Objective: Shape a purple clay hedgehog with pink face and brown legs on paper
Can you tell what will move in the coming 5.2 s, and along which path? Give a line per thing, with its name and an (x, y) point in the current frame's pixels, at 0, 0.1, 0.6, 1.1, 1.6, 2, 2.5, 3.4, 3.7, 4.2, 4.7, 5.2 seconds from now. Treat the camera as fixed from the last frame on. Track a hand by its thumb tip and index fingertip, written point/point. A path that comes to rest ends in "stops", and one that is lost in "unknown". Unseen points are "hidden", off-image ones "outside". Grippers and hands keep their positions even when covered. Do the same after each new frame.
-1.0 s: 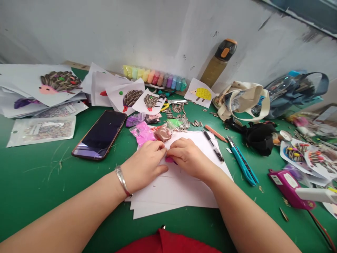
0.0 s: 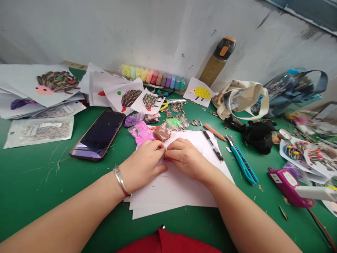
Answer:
left hand: (166, 165)/(166, 161) (166, 164)/(166, 161) (166, 165)/(165, 160) (167, 164)/(167, 159) (166, 166)/(167, 158) (165, 167)/(170, 155) (168, 176)/(171, 154) (171, 181)/(172, 155) (171, 180)/(173, 156) (172, 181)/(176, 159) (169, 179)/(174, 159) (167, 178)/(174, 161)
right hand: (168, 156)/(165, 162) (168, 156)/(165, 162) (177, 156)/(174, 162) (172, 162)/(170, 168) (176, 161)/(171, 166) (177, 159)/(173, 162) (185, 153)/(181, 156) (189, 151)/(184, 153) stops

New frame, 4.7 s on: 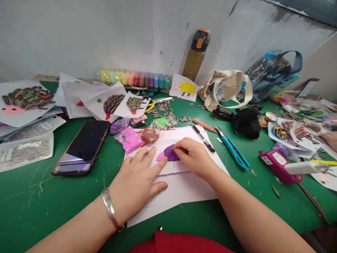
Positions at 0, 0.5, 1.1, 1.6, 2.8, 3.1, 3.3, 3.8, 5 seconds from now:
small white paper with purple and pink clay hedgehog: (174, 153) (174, 153) (174, 153) (174, 153) (176, 153) (176, 155) (176, 155) (177, 157) (177, 160)
left hand: (162, 181)/(166, 160) (160, 180)/(166, 162) (155, 182)/(164, 161) stops
right hand: (177, 149)/(174, 153) (178, 149)/(175, 153) (177, 150)/(174, 154) (177, 149)/(174, 153) (166, 146)/(162, 152) (166, 150)/(163, 155) (166, 149)/(162, 155) (166, 149)/(163, 155) (167, 151)/(163, 158)

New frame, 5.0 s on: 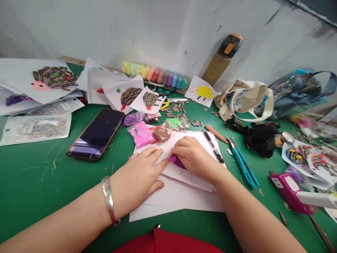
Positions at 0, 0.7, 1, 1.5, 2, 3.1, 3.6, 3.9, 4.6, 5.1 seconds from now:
dark sunflower seed: hidden hidden hidden hidden hidden (201, 142) (194, 142) (190, 143) stops
left hand: (160, 181)/(169, 161) (162, 179)/(168, 159) (164, 176)/(167, 161) (159, 177)/(162, 168) (160, 178)/(161, 170) (161, 176)/(166, 165) (168, 173)/(175, 158) (173, 173)/(176, 154) (173, 171)/(174, 149) (171, 170)/(173, 152)
right hand: (177, 152)/(171, 159) (179, 151)/(172, 154) (179, 151)/(173, 154) (173, 155)/(168, 159) (175, 156)/(168, 159) (207, 146)/(202, 145) (200, 145)/(194, 143) (196, 146)/(191, 145) stops

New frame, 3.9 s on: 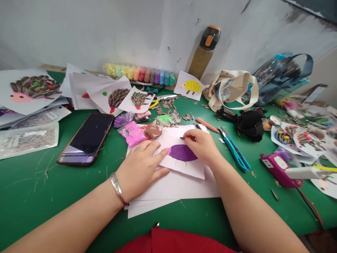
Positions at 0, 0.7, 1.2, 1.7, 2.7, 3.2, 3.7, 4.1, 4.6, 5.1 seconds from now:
left hand: (167, 168)/(169, 150) (168, 166)/(167, 145) (165, 165)/(166, 148) (163, 164)/(164, 151) (162, 164)/(164, 158) (162, 164)/(164, 158) (162, 165)/(164, 157) (163, 165)/(163, 159) (162, 166)/(160, 164) (162, 167)/(161, 163)
right hand: (188, 139)/(183, 139) (187, 139)/(182, 139) (188, 139)/(182, 140) (188, 137)/(181, 136) (176, 158)/(163, 156) (177, 156)/(163, 152) (177, 155)/(161, 152) (175, 156)/(161, 151) (178, 150)/(167, 150) (179, 154)/(165, 148)

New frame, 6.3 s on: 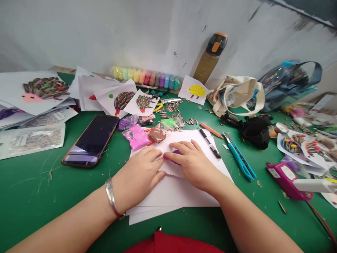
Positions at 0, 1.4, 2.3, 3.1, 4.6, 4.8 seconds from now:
left hand: (165, 171)/(166, 166) (164, 171)/(166, 166) (165, 175)/(162, 173) (165, 174)/(163, 171) (166, 173)/(169, 162) (166, 173)/(170, 161)
right hand: (183, 160)/(165, 155) (187, 158)/(172, 156) (167, 159)/(169, 159) (168, 155)/(166, 156) (182, 160)/(169, 157) (181, 161)/(170, 158)

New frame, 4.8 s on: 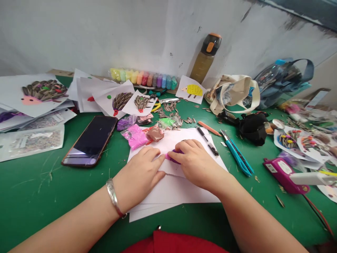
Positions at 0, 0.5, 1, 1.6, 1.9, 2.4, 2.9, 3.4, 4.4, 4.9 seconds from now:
left hand: (165, 171)/(168, 160) (164, 172)/(169, 158) (164, 172)/(168, 156) (163, 172)/(159, 174) (161, 177)/(160, 173) (166, 174)/(162, 172) (164, 171)/(160, 172) (163, 172)/(161, 170) stops
right hand: (180, 159)/(168, 157) (182, 158)/(169, 156) (196, 148)/(184, 146) (193, 148)/(188, 151) (197, 149)/(198, 154) (191, 143)/(187, 147) (194, 145)/(182, 143) (179, 159)/(172, 159) (179, 159)/(168, 159) (177, 160)/(168, 160)

